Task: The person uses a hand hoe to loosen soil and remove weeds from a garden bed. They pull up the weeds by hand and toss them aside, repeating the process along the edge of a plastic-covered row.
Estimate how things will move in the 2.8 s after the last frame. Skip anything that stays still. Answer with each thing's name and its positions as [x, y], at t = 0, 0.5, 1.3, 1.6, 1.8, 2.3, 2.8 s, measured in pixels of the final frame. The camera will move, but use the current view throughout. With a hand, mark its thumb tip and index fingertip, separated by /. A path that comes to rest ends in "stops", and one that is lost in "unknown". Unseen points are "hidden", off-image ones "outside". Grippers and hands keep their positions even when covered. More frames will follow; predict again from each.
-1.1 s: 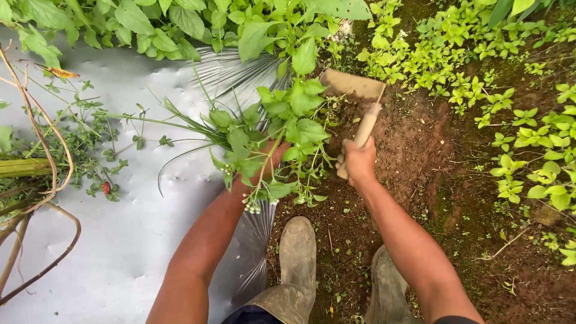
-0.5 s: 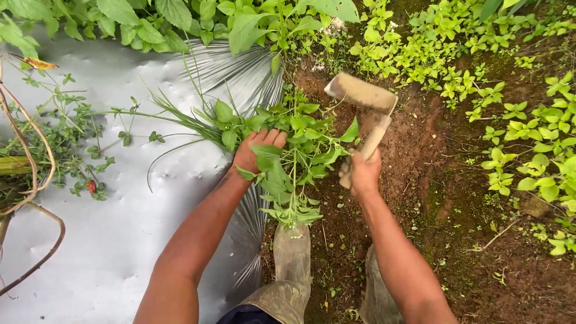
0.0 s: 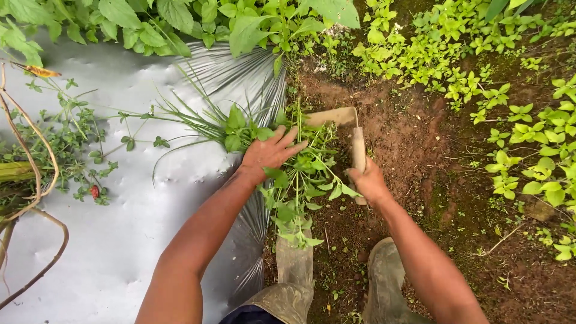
hand hoe with wooden handle: [358, 142] [388, 146] [383, 143] [382, 155] [360, 203] [380, 209] [343, 219]
bunch of leafy weeds and grass: [284, 160] [306, 158] [321, 158] [318, 156] [339, 185] [324, 208] [321, 177]
left hand: [280, 152]/[308, 140] [306, 139]/[297, 137] [322, 183]/[306, 163] [320, 180]/[312, 155] [320, 191]/[327, 183] [312, 203]/[312, 201] [293, 192]/[322, 171]
right hand: [347, 168]/[352, 162] [363, 172]/[369, 167] [360, 171]/[364, 166] [356, 179]/[362, 174] [343, 218]/[349, 214] [357, 230]/[354, 229] [326, 234]/[331, 230]

